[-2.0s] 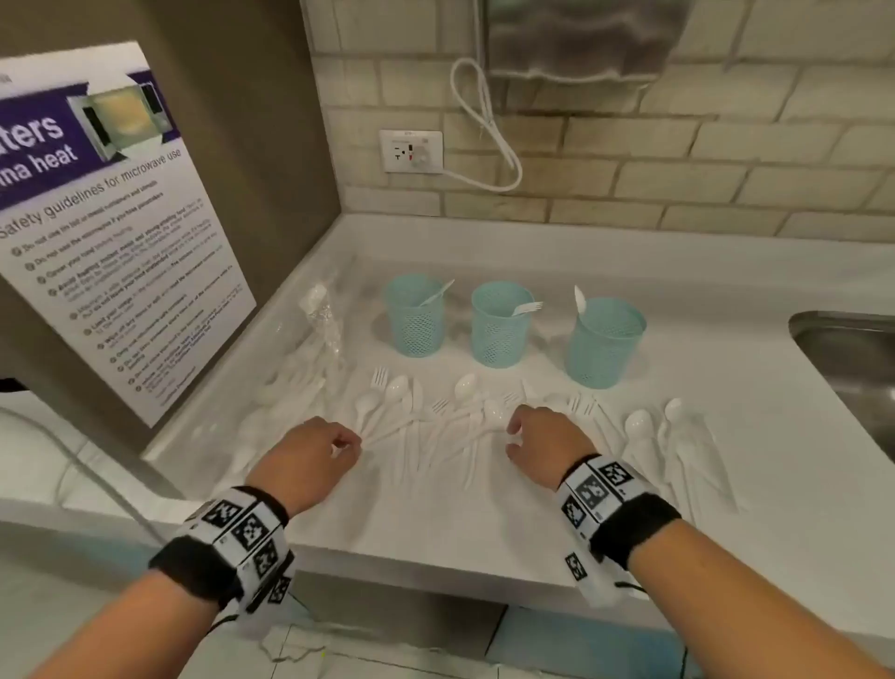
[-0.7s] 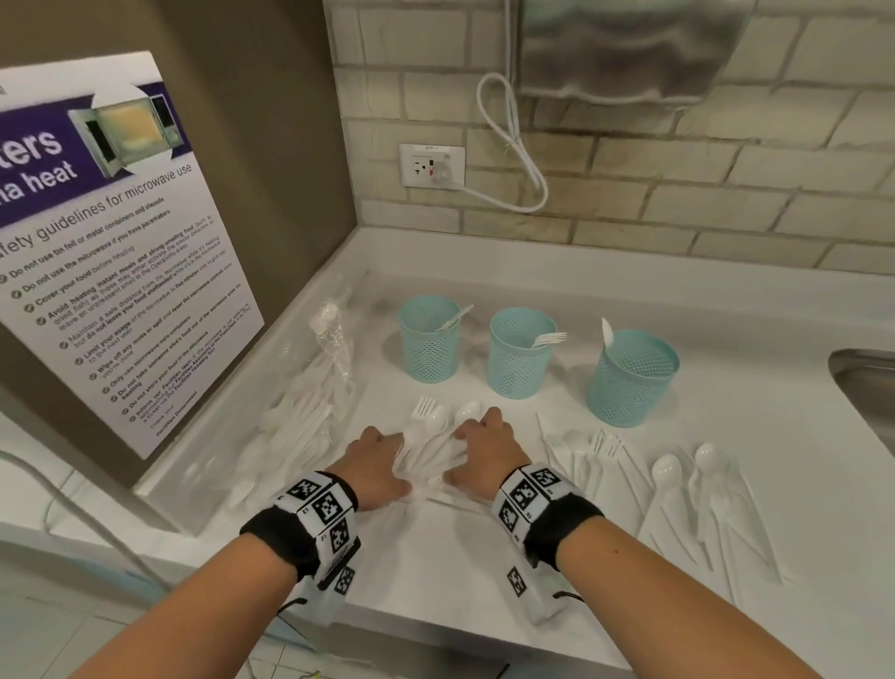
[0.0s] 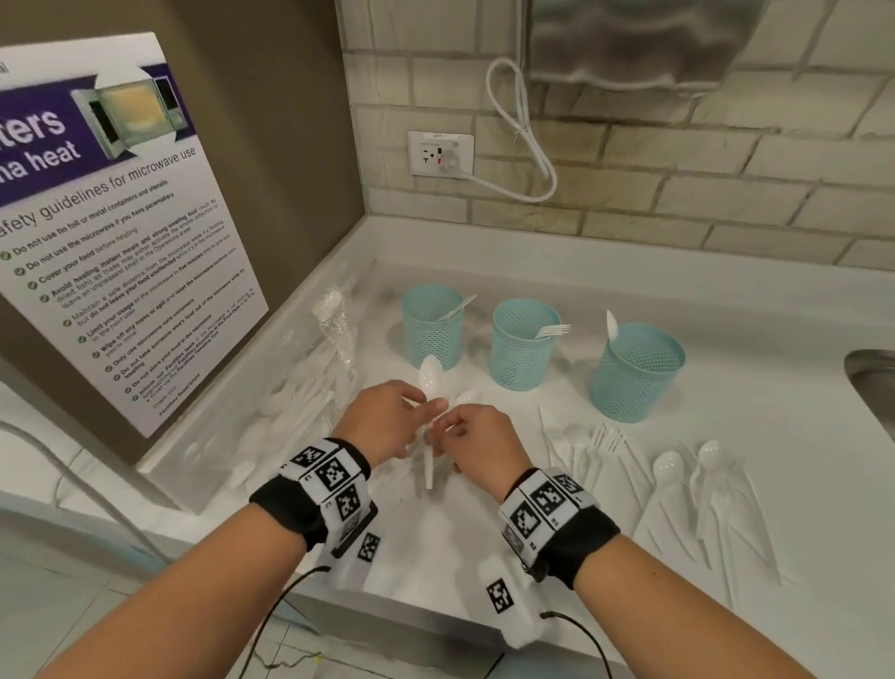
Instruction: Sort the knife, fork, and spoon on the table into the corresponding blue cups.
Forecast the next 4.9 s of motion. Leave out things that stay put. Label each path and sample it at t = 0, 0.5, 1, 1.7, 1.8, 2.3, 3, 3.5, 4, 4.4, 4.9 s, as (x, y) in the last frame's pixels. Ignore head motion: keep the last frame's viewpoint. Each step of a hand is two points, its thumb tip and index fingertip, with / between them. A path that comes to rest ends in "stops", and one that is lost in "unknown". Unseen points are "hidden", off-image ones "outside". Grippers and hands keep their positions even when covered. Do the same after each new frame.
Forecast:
bunch of white plastic cutlery: (428, 420) (455, 425) (432, 420) (449, 411) (451, 412) (458, 421) (443, 352) (433, 351) (433, 345) (414, 322) (392, 301)
white plastic knife: hidden hidden hidden hidden hidden hidden hidden hidden (458, 321) (461, 310) (454, 272)
left hand: (443, 397)/(424, 400) (446, 419)/(416, 403) (438, 491)/(388, 426) (439, 464)/(418, 428) (436, 465)/(418, 426) (434, 443)/(430, 427) (469, 387)/(460, 352) (456, 380)/(460, 365) (459, 370)/(462, 365) (446, 338)/(455, 335) (418, 324)/(427, 316)
right hand: (429, 432)/(432, 435) (495, 455)/(496, 397) (463, 436)/(475, 402) (447, 448)/(476, 397) (450, 442)/(483, 387) (453, 439)/(481, 394) (444, 320)/(425, 288) (423, 320)/(427, 292) (454, 309)/(448, 293) (459, 304)/(453, 289) (460, 250)/(454, 247)

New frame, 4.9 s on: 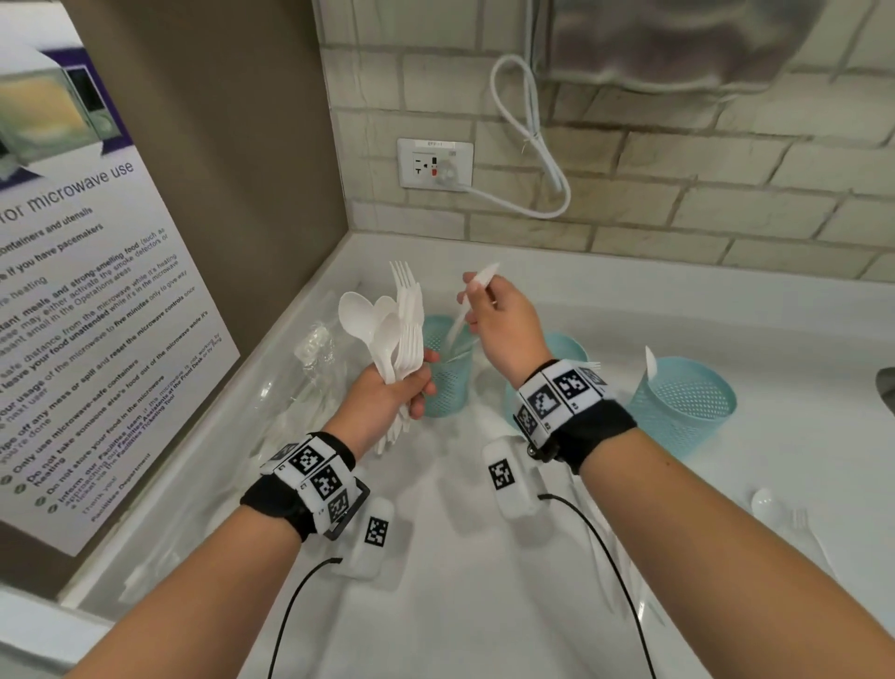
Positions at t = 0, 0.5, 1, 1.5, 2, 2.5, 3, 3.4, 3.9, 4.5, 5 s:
bunch of white plastic cutlery: (393, 343) (411, 342) (389, 326) (389, 330) (420, 333) (464, 324) (488, 322) (496, 325) (515, 333) (511, 328) (504, 323)
white plastic forks: hidden hidden (406, 276) (414, 276) (510, 259) (543, 325) (577, 327) (629, 278) hidden hidden hidden
white plastic fork: hidden hidden hidden hidden hidden hidden hidden hidden hidden (520, 336) (628, 254)
left hand: (426, 369)/(436, 360) (444, 370)/(449, 369) (424, 332)/(442, 337) (422, 340)/(434, 344) (456, 353)/(452, 365) (508, 343)/(509, 346) (518, 345)/(520, 354) (516, 347)/(502, 329) (525, 349)/(511, 338) (543, 349)/(515, 327) (527, 343)/(498, 320)
right hand: (474, 280)/(464, 275) (438, 294)/(440, 299) (453, 288)/(453, 288) (460, 281)/(458, 283) (542, 213)/(535, 211) (508, 294)/(508, 316) (571, 303)/(580, 320) (617, 260)/(586, 268) (535, 267)/(530, 246) (525, 297)/(532, 309) (677, 196)/(675, 217)

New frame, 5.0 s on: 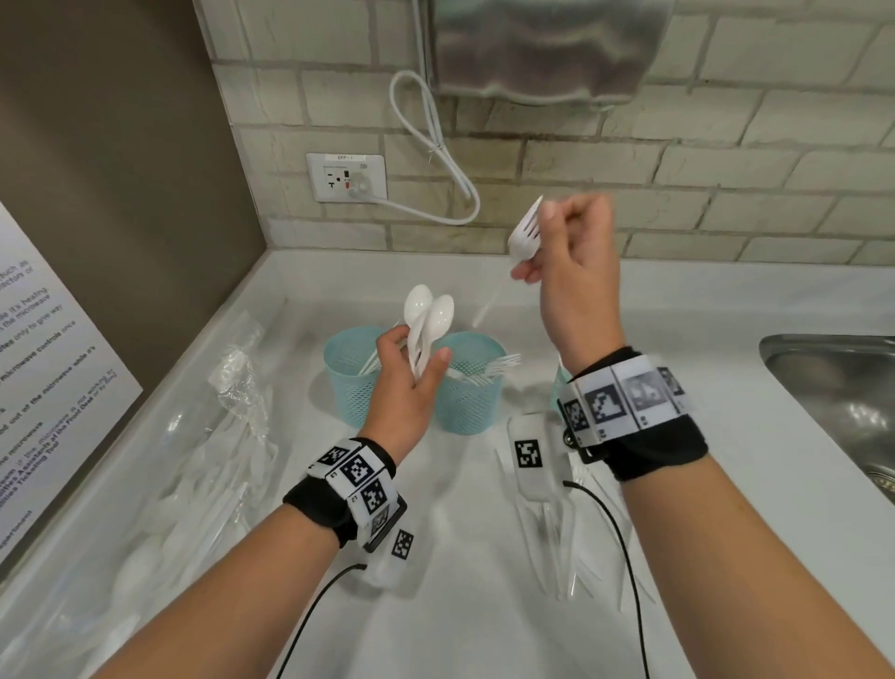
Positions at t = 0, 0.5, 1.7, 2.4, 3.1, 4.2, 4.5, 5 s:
bunch of white plastic cutlery: (424, 329) (474, 335) (583, 364) stops
bunch of white plastic cutlery: (566, 539) (566, 539) (572, 516) (550, 498) (509, 491) (474, 399) (474, 422) (422, 374)
pair of white plastic knives: hidden hidden hidden hidden hidden (507, 361) (503, 396) (472, 374)
left hand: (443, 346)/(415, 327) (496, 379)/(494, 368) (615, 539)/(514, 495) (607, 563)/(507, 493) (508, 531)/(483, 488) (500, 430)/(489, 391) (498, 446)/(500, 424) (454, 379)/(475, 387)
right hand: (550, 199)/(550, 219) (441, 364)/(467, 337) (639, 454)/(628, 438) (605, 506)/(569, 456) (538, 497)/(532, 492) (515, 380)/(518, 319) (497, 415)/(504, 357) (494, 340)/(487, 347)

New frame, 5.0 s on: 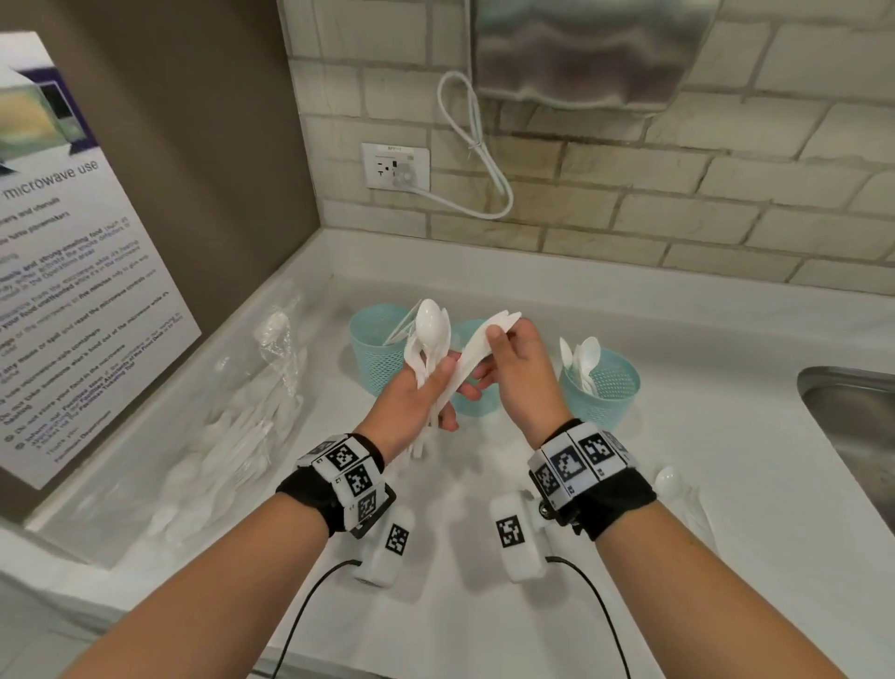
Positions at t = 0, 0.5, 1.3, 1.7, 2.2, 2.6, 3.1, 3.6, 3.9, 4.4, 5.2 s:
bunch of white plastic cutlery: (428, 350) (346, 316) (339, 310) (366, 307) (407, 309) (448, 320) (489, 296) (480, 252) (494, 278) (515, 318) (494, 333)
bunch of white plastic cutlery: (682, 504) (682, 504) (682, 504) (682, 504) (682, 504) (682, 504) (682, 504) (682, 504) (682, 504) (682, 504) (711, 560)
pair of white plastic knives: (473, 356) (418, 272) (404, 322) (404, 322) hidden hidden hidden hidden hidden hidden hidden
white plastic spoons: hidden hidden hidden hidden (456, 295) (500, 290) (542, 263) (643, 289) (664, 307) (626, 376) (626, 376)
left hand: (451, 356)/(471, 367) (365, 320)/(392, 326) (362, 314)/(384, 316) (386, 318)/(380, 309) (426, 310)/(436, 334) (465, 321)/(454, 298) (498, 312)/(486, 315) (483, 281)/(500, 275) (498, 296)/(507, 290) (521, 336)/(493, 291) (661, 522)/(629, 532)
right hand: (493, 326)/(487, 332) (428, 249)/(426, 254) (452, 207)/(450, 208) (418, 263)/(418, 261) (457, 266)/(456, 276) (458, 271)/(480, 283) (505, 254)/(510, 268) (632, 272)/(643, 279) (652, 278)/(653, 301) (635, 327)/(637, 337) (729, 556)/(718, 546)

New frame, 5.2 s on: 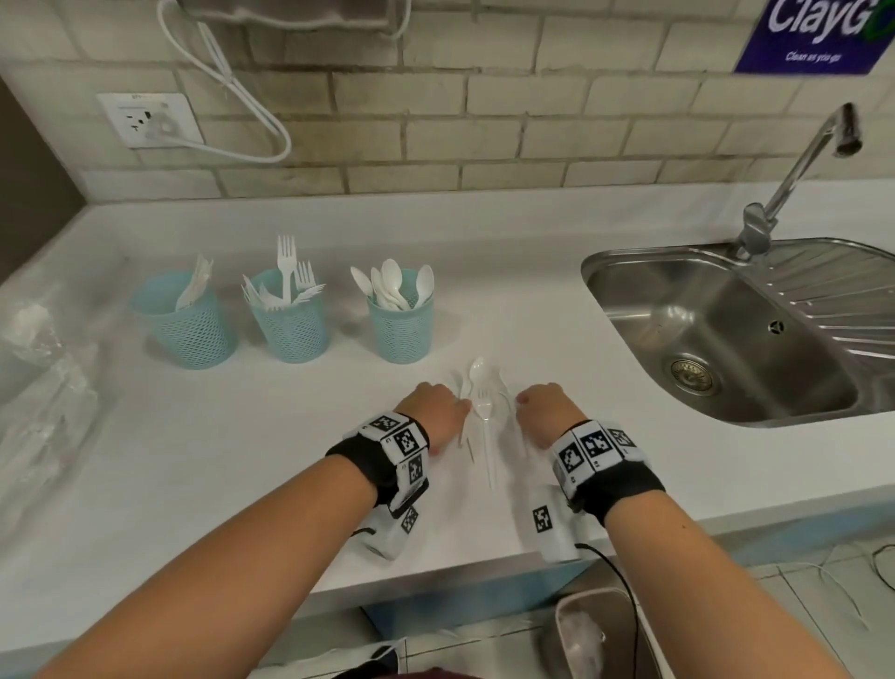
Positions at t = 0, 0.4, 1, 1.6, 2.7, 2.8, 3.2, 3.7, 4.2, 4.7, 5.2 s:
bunch of white plastic cutlery: (488, 413) (481, 408) (450, 391) (379, 322) (35, 237) (11, 231) (4, 208) (84, 197) (146, 178) (144, 175) (186, 210)
white plastic knife: hidden hidden hidden (417, 290) (213, 215) (170, 209) hidden hidden hidden hidden hidden
white plastic forks: hidden hidden hidden hidden hidden hidden hidden (229, 203) (256, 231) (290, 213) (292, 267)
left hand: (464, 401)/(448, 419) (503, 451)/(450, 405) (432, 421)/(426, 392) (398, 356)/(400, 347) (127, 279)/(153, 279) (110, 274)/(137, 274) (132, 259)/(164, 265) (181, 240)/(203, 245) (255, 244)/(241, 244) (258, 274)/(227, 257) (278, 311)/(244, 283)
right hand: (522, 411)/(520, 408) (511, 405)/(509, 402) (457, 409)/(459, 378) (408, 320)/(417, 269) (240, 183)/(235, 178) (195, 179)/(194, 179) (145, 209)/(138, 219) (230, 164)/(203, 160) (198, 241)/(246, 212) (278, 188)/(288, 166) (261, 232)/(278, 238)

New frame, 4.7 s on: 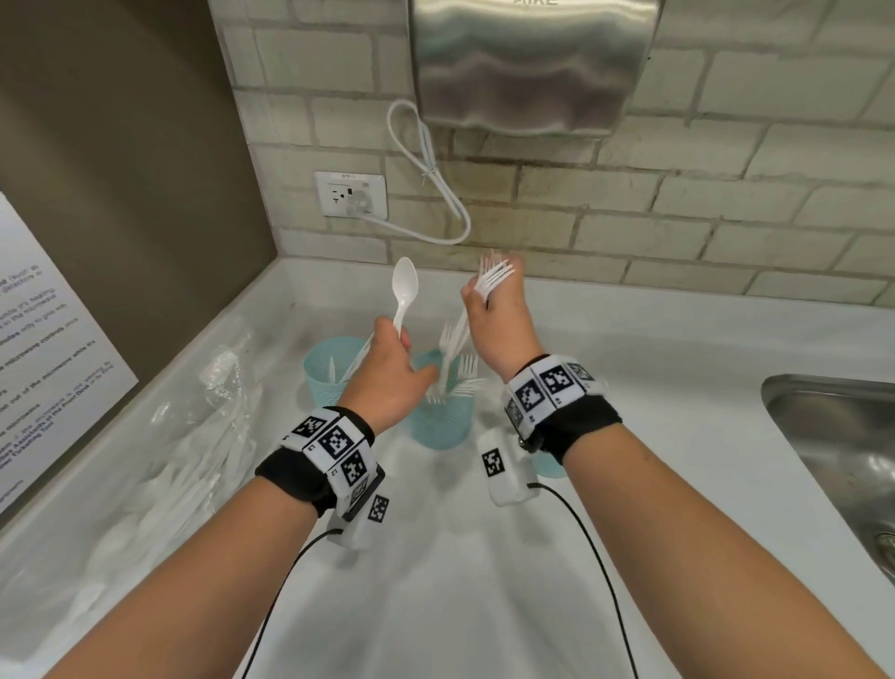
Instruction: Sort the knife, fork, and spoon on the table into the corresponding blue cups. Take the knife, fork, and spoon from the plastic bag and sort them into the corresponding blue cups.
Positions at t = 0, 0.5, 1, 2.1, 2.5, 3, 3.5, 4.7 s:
bunch of white plastic cutlery: (403, 297) (417, 326) (444, 315) hidden hidden hidden hidden hidden
clear plastic bag of cutlery: (171, 473) (171, 473) (171, 473) (171, 473) (171, 473) (77, 580) (267, 538) (393, 505)
white plastic forks: (473, 305) (456, 355) (447, 369) stops
left hand: (431, 364)/(410, 345) (438, 402)/(414, 368) (447, 382)/(430, 361) (494, 443)/(492, 415) (122, 511)/(136, 481) outside (101, 461)/(108, 454) (210, 456)/(216, 458)
right hand: (471, 283)/(483, 262) (441, 320)/(450, 324) (483, 323)/(464, 286) (564, 393)/(544, 383) (273, 506)/(254, 506) (94, 531)/(60, 529) (340, 469)/(335, 463) (543, 473)/(540, 468)

